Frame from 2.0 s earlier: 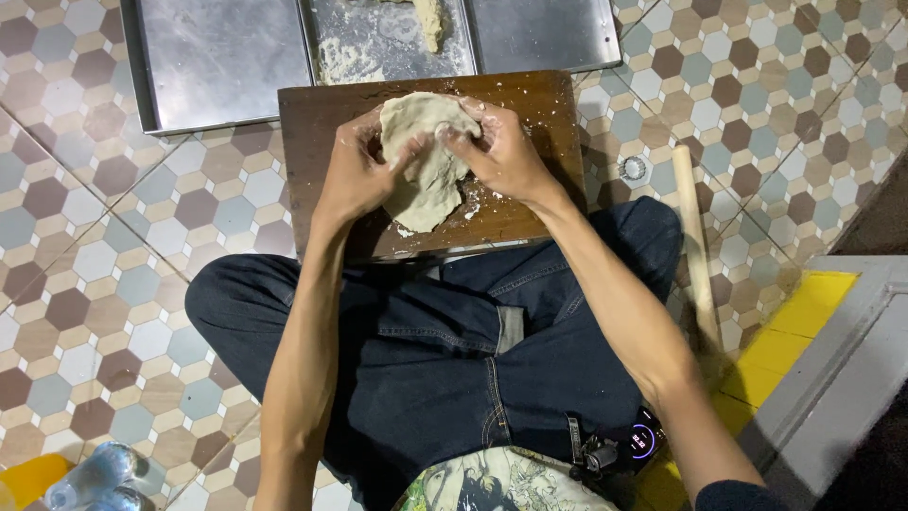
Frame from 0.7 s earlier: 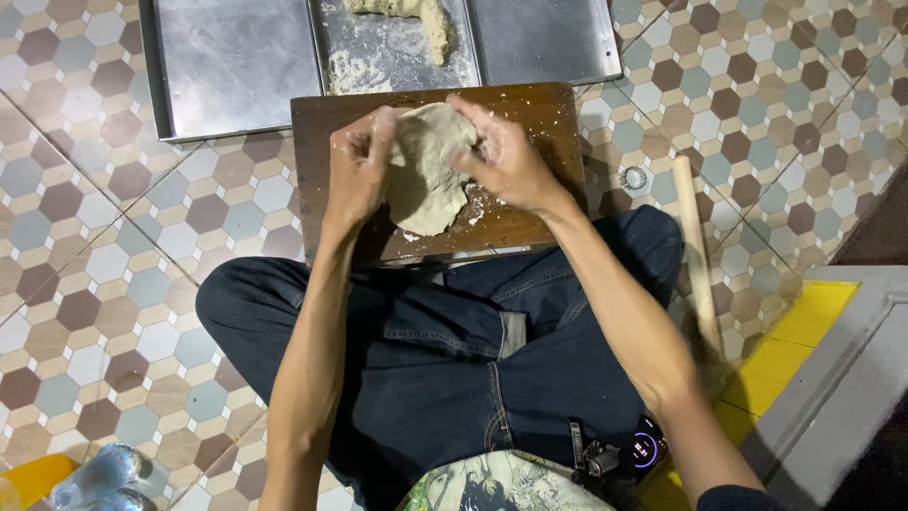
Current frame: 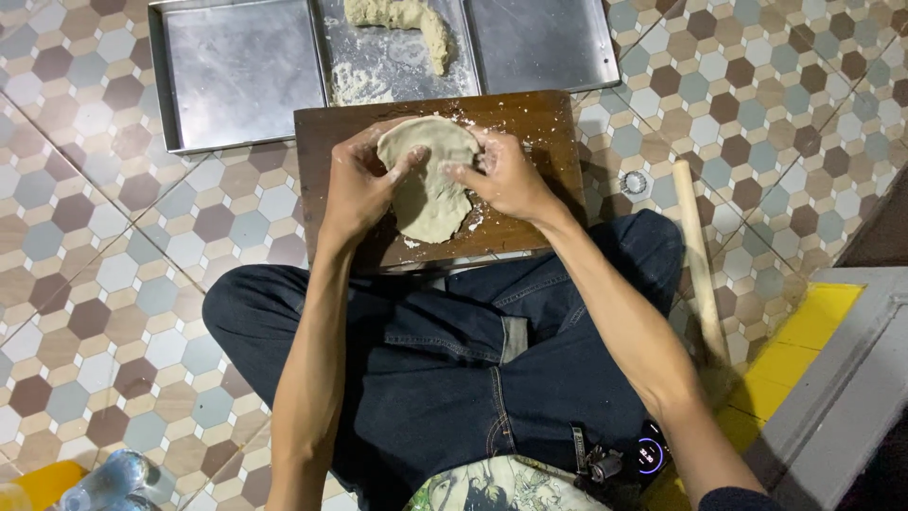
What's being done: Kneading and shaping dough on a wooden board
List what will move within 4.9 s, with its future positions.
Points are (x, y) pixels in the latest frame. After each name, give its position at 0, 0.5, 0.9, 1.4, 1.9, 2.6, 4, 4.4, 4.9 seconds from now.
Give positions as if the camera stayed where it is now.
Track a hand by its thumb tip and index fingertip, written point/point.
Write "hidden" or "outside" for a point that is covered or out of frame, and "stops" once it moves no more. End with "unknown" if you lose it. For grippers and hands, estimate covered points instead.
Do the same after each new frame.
flattened piece of dough: (430, 176) (429, 157) (437, 183) (450, 200) (448, 193) (439, 197) stops
left hand: (431, 157)/(424, 129) (380, 114)/(382, 89) (408, 190)/(410, 166) (442, 221)/(437, 144) (440, 220)/(448, 186) (447, 249)/(451, 206) (458, 279)/(430, 213) (464, 273)/(439, 209) (457, 268)/(450, 209)
right hand: (446, 172)/(437, 147) (457, 154)/(445, 151) (441, 222)/(438, 204) (474, 184)/(474, 168) (472, 188)/(481, 182) (473, 228)/(470, 215) (453, 242)/(447, 208) (470, 247)/(464, 217) (469, 256)/(460, 211)

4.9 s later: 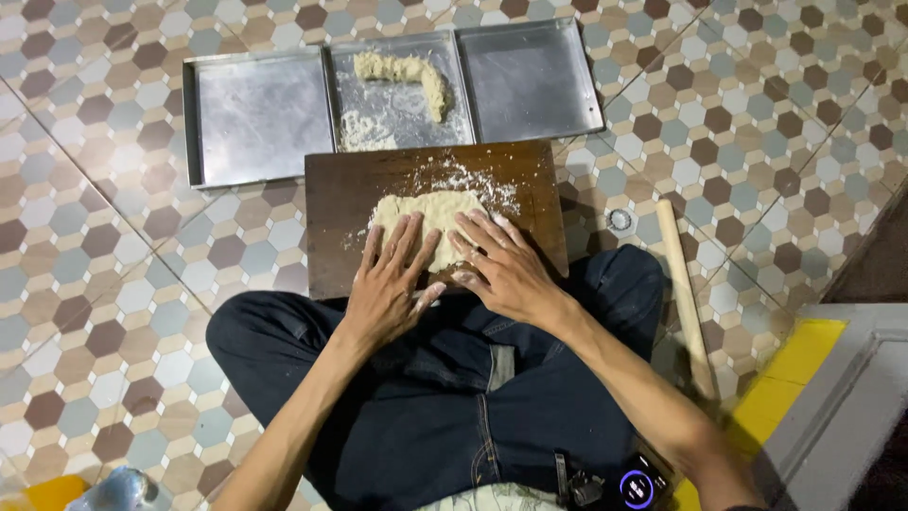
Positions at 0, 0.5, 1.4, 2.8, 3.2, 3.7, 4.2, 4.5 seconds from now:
flattened piece of dough: (428, 227) (430, 220) (444, 226) (439, 201) (420, 213) stops
left hand: (446, 287)/(440, 231) (454, 281)/(445, 233) (424, 217)/(430, 190) (379, 158)/(415, 133) (348, 149)/(361, 152) (278, 162)/(310, 162) (307, 168)/(327, 170) (293, 155)/(317, 165)
right hand: (459, 277)/(450, 235) (470, 242)/(465, 254) (463, 206)/(459, 192) (410, 213)/(417, 161) (421, 141)/(407, 131) (366, 140)/(360, 126) (349, 150)/(352, 150) (352, 139)/(354, 144)

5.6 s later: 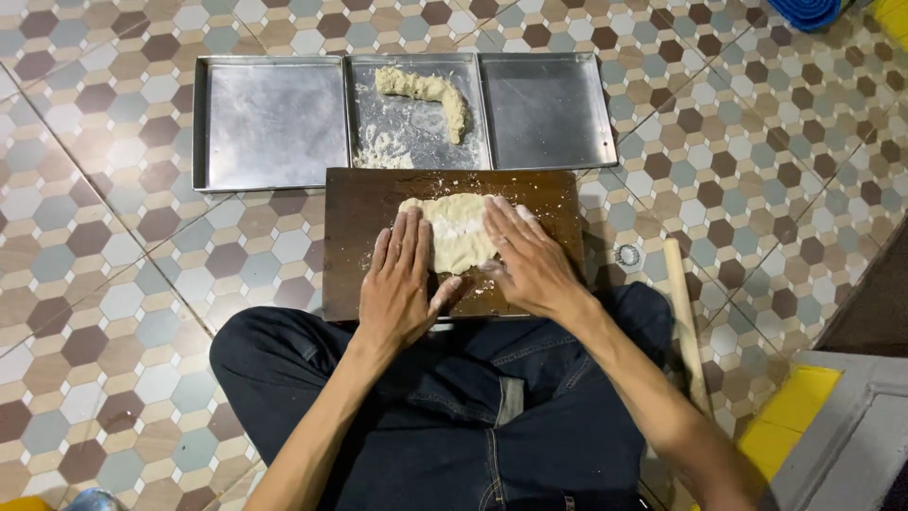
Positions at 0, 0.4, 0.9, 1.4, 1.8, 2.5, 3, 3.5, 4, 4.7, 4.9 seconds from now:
flattened piece of dough: (454, 233) (456, 231) (457, 232) (466, 227) (466, 249) (466, 249) (459, 241) (448, 246) stops
left hand: (463, 279)/(427, 222) (458, 310)/(429, 243) (469, 307)/(443, 241) (471, 264)/(457, 214) (468, 197)/(467, 185) (458, 228)/(461, 219) (466, 324)/(463, 272) (422, 61)/(423, 74) (442, 86)/(436, 71) (432, 65)/(433, 87) (431, 59)/(434, 88)
right hand: (481, 262)/(483, 218) (486, 297)/(474, 246) (494, 298)/(484, 243) (523, 244)/(482, 225) (583, 178)/(504, 169) (520, 236)/(481, 199) (488, 301)/(474, 256) (520, 46)/(465, 54) (516, 38)/(449, 43) (507, 48)/(442, 62) (508, 47)/(442, 60)

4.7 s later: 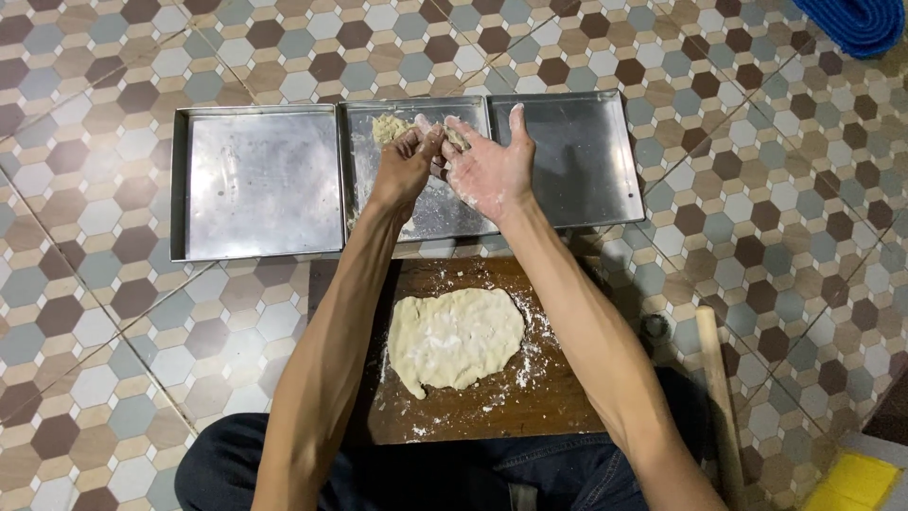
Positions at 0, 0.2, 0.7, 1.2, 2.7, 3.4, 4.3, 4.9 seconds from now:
left hand: (439, 126)/(440, 151) (438, 118)/(441, 149) (425, 106)/(438, 153) (447, 132)/(455, 145) (422, 104)/(440, 129) (428, 110)/(441, 120) (440, 110)/(446, 142) (422, 102)/(440, 114)
right hand: (527, 106)/(451, 119) (527, 106)/(451, 118) (540, 107)/(456, 111) (540, 101)/(455, 104) (539, 106)/(463, 105) (538, 101)/(454, 105) (499, 109)/(457, 85) (530, 103)/(467, 88)

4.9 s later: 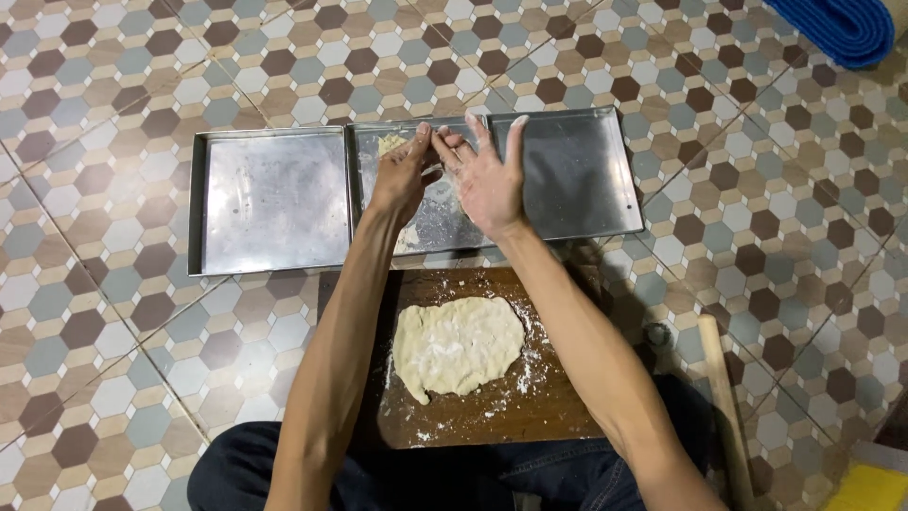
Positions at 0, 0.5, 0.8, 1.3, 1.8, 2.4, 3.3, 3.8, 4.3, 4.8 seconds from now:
left hand: (428, 121)/(445, 132) (432, 129)/(450, 131) (414, 116)/(442, 137) (427, 129)/(443, 149) (436, 128)/(444, 147) (423, 121)/(436, 139) (468, 168)/(450, 125) (436, 124)/(448, 145) (471, 152)/(459, 157) (437, 135)/(445, 154)
right hand: (530, 120)/(470, 107) (544, 126)/(465, 128) (542, 118)/(458, 119) (529, 120)/(469, 107) (489, 140)/(470, 93) (531, 126)/(478, 102) (547, 135)/(472, 130) (541, 129)/(464, 128) (551, 128)/(471, 126) (541, 125)/(469, 116)

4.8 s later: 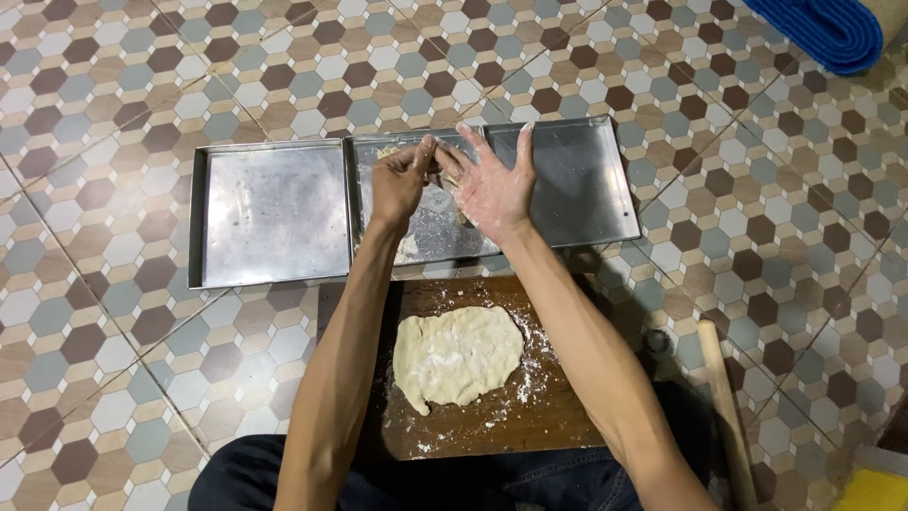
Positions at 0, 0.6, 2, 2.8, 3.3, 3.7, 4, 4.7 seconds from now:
left hand: (432, 139)/(441, 158) (442, 159)/(438, 176) (445, 154)/(451, 174) (463, 157)/(471, 156) (433, 130)/(452, 168) (470, 166)/(465, 153) (461, 156)/(462, 177) (445, 149)/(463, 177)
right hand: (535, 128)/(464, 120) (552, 127)/(487, 113) (531, 121)/(474, 110) (555, 140)/(482, 135) (534, 130)/(465, 128) (532, 136)/(491, 115) (504, 144)/(485, 109) (497, 148)/(484, 111)

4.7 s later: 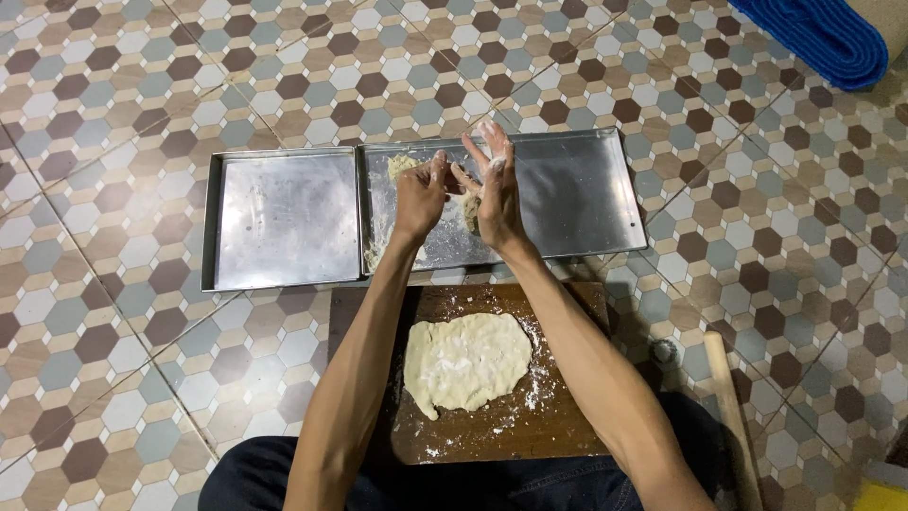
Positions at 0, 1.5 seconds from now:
left hand: (447, 157)/(465, 185) (439, 151)/(451, 162)
right hand: (499, 157)/(486, 120) (530, 144)/(506, 110)

